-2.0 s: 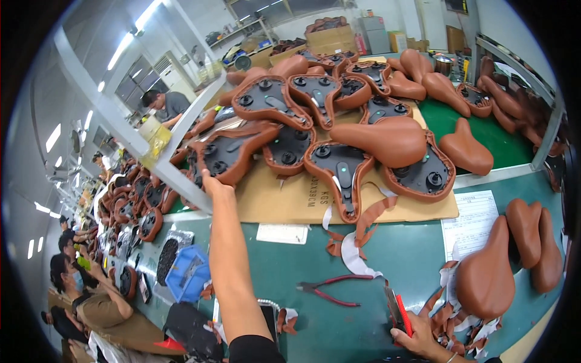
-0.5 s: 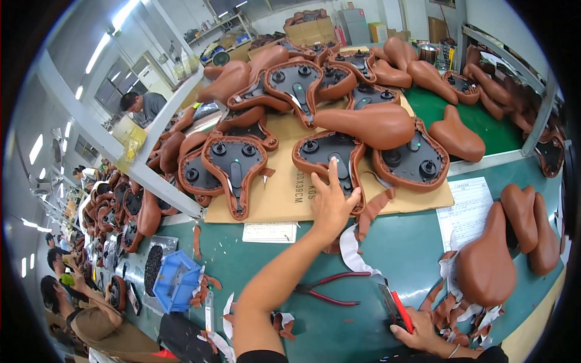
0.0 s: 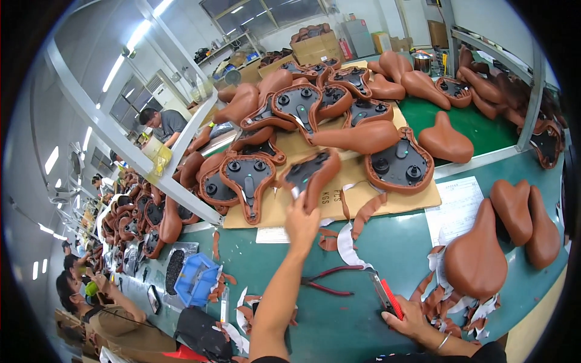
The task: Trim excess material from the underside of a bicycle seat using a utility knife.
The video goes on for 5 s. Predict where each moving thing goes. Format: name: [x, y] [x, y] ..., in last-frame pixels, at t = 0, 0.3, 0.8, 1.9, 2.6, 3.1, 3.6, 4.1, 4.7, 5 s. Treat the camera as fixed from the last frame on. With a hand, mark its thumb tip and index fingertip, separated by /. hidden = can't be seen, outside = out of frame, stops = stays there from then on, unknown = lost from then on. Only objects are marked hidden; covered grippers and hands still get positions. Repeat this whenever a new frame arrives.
red utility knife: [387, 297] [386, 298] [384, 298] [464, 154] [436, 150] outside [449, 339] [429, 341] [432, 346] [431, 356]
brown bicycle seat: [310, 174] [264, 180] [254, 165] hidden hidden hidden hidden hidden hidden hidden
brown bicycle seat: [362, 137] [362, 137] [362, 137] [250, 145] [250, 170] stops
brown bicycle seat: [399, 165] [399, 165] [399, 165] [279, 170] [209, 182] stops
brown bicycle seat: [445, 141] [445, 141] [445, 141] [445, 141] [401, 153] [371, 325] [380, 361] [376, 360] outside outside
brown and white leather strip: hidden hidden hidden hidden hidden hidden hidden [402, 342] [393, 352] outside
left hand: [316, 207]/[303, 191] [271, 207]/[257, 202] [309, 161]/[297, 147] [284, 206]/[285, 194] [264, 184]/[265, 188] [337, 320]/[341, 311] [409, 339]/[403, 334] [407, 345]/[393, 354] [391, 356]/outside [372, 358]/outside
right hand: [383, 316]/[388, 303] [383, 316]/[387, 304] [381, 314]/[386, 304] [452, 155]/[454, 148] [428, 166]/[428, 148] outside/[407, 354] [447, 353]/[457, 328] [435, 356]/[432, 341] [441, 357]/[434, 348] outside/[434, 357]

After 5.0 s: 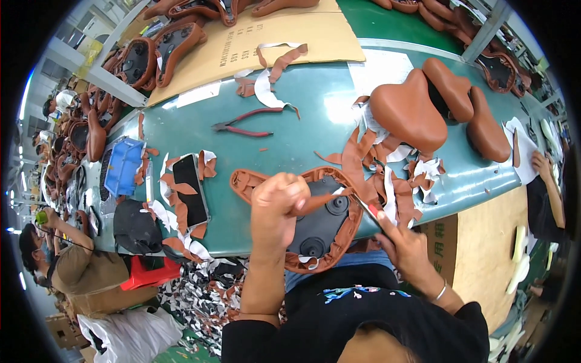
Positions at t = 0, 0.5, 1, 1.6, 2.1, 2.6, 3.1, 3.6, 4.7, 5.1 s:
red utility knife: [374, 214] [368, 193] [374, 191] [378, 179] [394, 205] [380, 182] [403, 226] [434, 151] [326, 225] [406, 173]
brown bicycle seat: [309, 218] [306, 211] [313, 208] [345, 232] [341, 232] [323, 214] [332, 206] [294, 164] [173, 57] [173, 57]
brown bicycle seat: [409, 113] [409, 113] [409, 113] [409, 113] [409, 113] [409, 113] [409, 113] [409, 113] [380, 131] [329, 186]
brown and white leather strip: [318, 201] [320, 174] [322, 191] [309, 206] [268, 169] [306, 240] [326, 235] [264, 176] hidden hidden
left hand: [295, 183]/[289, 200] [323, 171]/[313, 187] [314, 178]/[320, 174] [274, 194]/[297, 197] [235, 202]/[237, 177] [322, 242]/[304, 229] [343, 241]/[320, 224] [257, 171]/[265, 168] [302, 147]/[315, 137] [259, 188]/[268, 182]
right hand: [380, 238]/[379, 214] [379, 220]/[374, 196] [380, 219]/[382, 190] [398, 187]/[378, 178] [414, 227]/[401, 204] [398, 206]/[387, 178] [393, 248]/[408, 216] [427, 162]/[435, 153] [358, 213]/[350, 195] [386, 194]/[386, 176]

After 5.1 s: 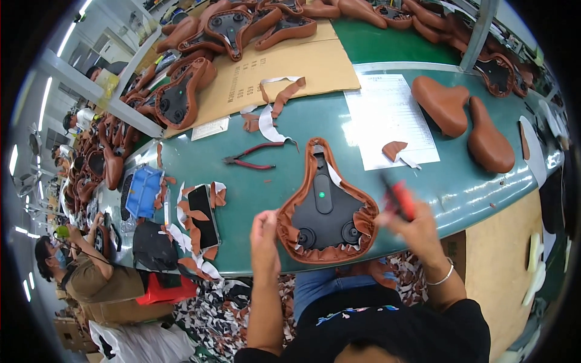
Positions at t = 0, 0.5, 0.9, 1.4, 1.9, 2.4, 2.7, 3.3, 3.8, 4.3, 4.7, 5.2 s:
red utility knife: [399, 197] [387, 211] [381, 243] [392, 162] [382, 207] [399, 214] [375, 207] [378, 219] [380, 203] [392, 218] [404, 244] [397, 276]
brown bicycle seat: [325, 213] [313, 229] [312, 236] [322, 240] [330, 236] [325, 231] [324, 229] [323, 230] [345, 255] [345, 255] [322, 256] [346, 270]
brown and white leather strip: hidden hidden hidden [370, 190] [345, 202] [327, 200] [316, 197] [337, 183] [329, 239] [348, 218] [292, 185] [232, 277]
left hand: [265, 215]/[274, 209] [288, 202]/[285, 193] [285, 213]/[279, 207] [279, 240]/[255, 234] [354, 205]/[352, 207] [331, 203]/[334, 202] [310, 186]/[316, 194] [335, 181]/[320, 193] [303, 244]/[315, 252] [344, 216]/[332, 199] [252, 146]/[258, 167] [178, 345]/[193, 314]
right hand: [379, 218]/[381, 202] [395, 228]/[387, 201] [388, 267]/[384, 239] [380, 187]/[381, 160] [398, 224]/[387, 196] [400, 228]/[402, 198] [388, 228]/[379, 202] [386, 244]/[385, 217] [397, 207]/[372, 201] [411, 230]/[395, 210] [415, 263]/[406, 236] [394, 296]/[403, 266]

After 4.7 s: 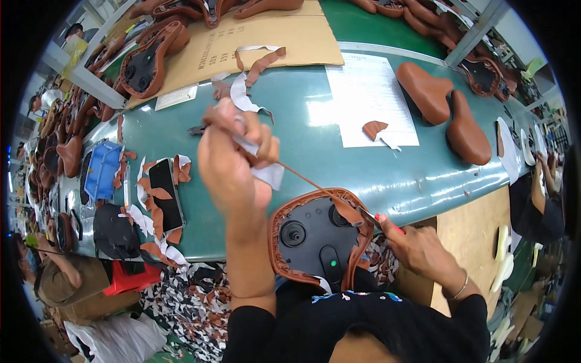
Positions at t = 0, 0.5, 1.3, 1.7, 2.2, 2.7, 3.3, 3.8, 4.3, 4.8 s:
red utility knife: [381, 223] [374, 256] [363, 197] [371, 213] [407, 158] [221, 186] [240, 219] [245, 230] [233, 241] [225, 238]
red-handled pliers: [200, 131] [200, 131] [200, 131] [200, 131] [200, 131] [200, 131] [266, 189] [261, 214] [257, 209] [114, 150]
brown bicycle seat: [320, 240] [331, 251] [317, 228] [320, 230] [166, 51] [149, 76] stops
brown and white leather strip: [263, 159] [200, 268] [288, 223] stops
left hand: [227, 108]/[232, 134] [158, 362]/[166, 322] [329, 194]/[321, 193] [240, 168]/[246, 168] [171, 115]/[191, 114] [215, 173]/[224, 166] [248, 221]/[253, 218] [252, 232]/[256, 220] [237, 236]/[250, 228] [226, 232]/[233, 223]
right hand: [394, 243]/[384, 216] [372, 277]/[380, 246] [374, 210]/[368, 182] [371, 233]/[377, 203] [397, 173]/[404, 152] [225, 139]/[219, 111] [285, 203]/[290, 188] [288, 228]/[285, 210] [280, 213]/[293, 220] [124, 157]/[130, 149]

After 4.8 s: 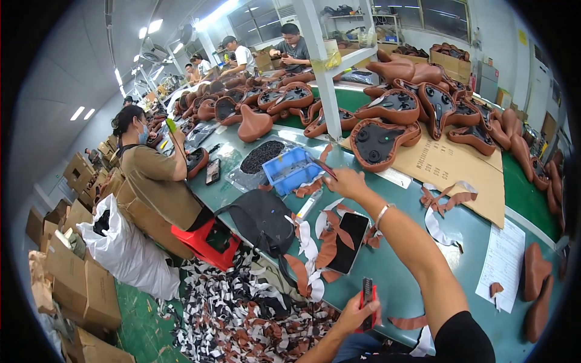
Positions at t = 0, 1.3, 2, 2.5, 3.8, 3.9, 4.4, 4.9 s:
red utility knife: [368, 304] [470, 232] [510, 205] [517, 169] [492, 141] [488, 135] [495, 169] [453, 188]
red-handled pliers: [324, 169] [462, 263] hidden hidden hidden hidden hidden hidden
brown bicycle seat: [520, 152] [520, 152] [520, 152] [520, 152] [475, 249] stops
brown bicycle seat: hidden [497, 133] [497, 133] [497, 133] [505, 134] [501, 130] [529, 164] [526, 180]
left hand: [376, 301]/[380, 298] [483, 236]/[477, 232] [519, 196]/[514, 199] [525, 169]/[517, 171] [501, 135]/[492, 132] [496, 127]/[488, 123] [501, 166]/[496, 164] [464, 197]/[451, 198]
right hand: [327, 182]/[333, 179] [515, 324]/[527, 315] [544, 230]/[552, 216] [544, 210]/[553, 198] [539, 178]/[536, 167] [540, 179]/[538, 172] [547, 202]/[548, 193] [556, 221]/[558, 208]

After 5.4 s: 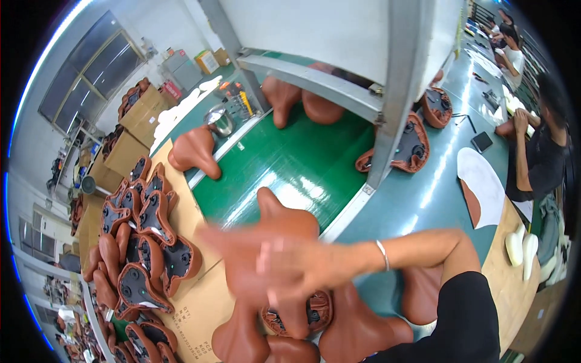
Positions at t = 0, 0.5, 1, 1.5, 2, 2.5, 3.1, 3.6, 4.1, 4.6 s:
brown bicycle seat: [257, 259] [301, 328] [301, 328] hidden hidden hidden hidden hidden hidden hidden
brown bicycle seat: [405, 147] [391, 148] [428, 201] [322, 324] [341, 316] stops
brown bicycle seat: hidden hidden [406, 129] [406, 129] [387, 139] [423, 214] [376, 258] stops
brown bicycle seat: [436, 106] [436, 106] [436, 106] [436, 106] [436, 106] [436, 106] [436, 106] [437, 127] [511, 249] outside
left hand: outside [251, 352]/[236, 341] outside/[232, 359] [275, 347]/[249, 334] [273, 347]/[242, 336] [271, 344]/[244, 334] [272, 349]/[250, 343] [277, 349]/[254, 341] outside outside
right hand: [298, 290]/[273, 300] [407, 137]/[419, 130] [453, 216]/[441, 216] [395, 208]/[399, 187] [383, 136]/[390, 138] [443, 224]/[436, 211] [418, 140]/[417, 122] [424, 145]/[422, 136] [428, 255]/[435, 229] outside

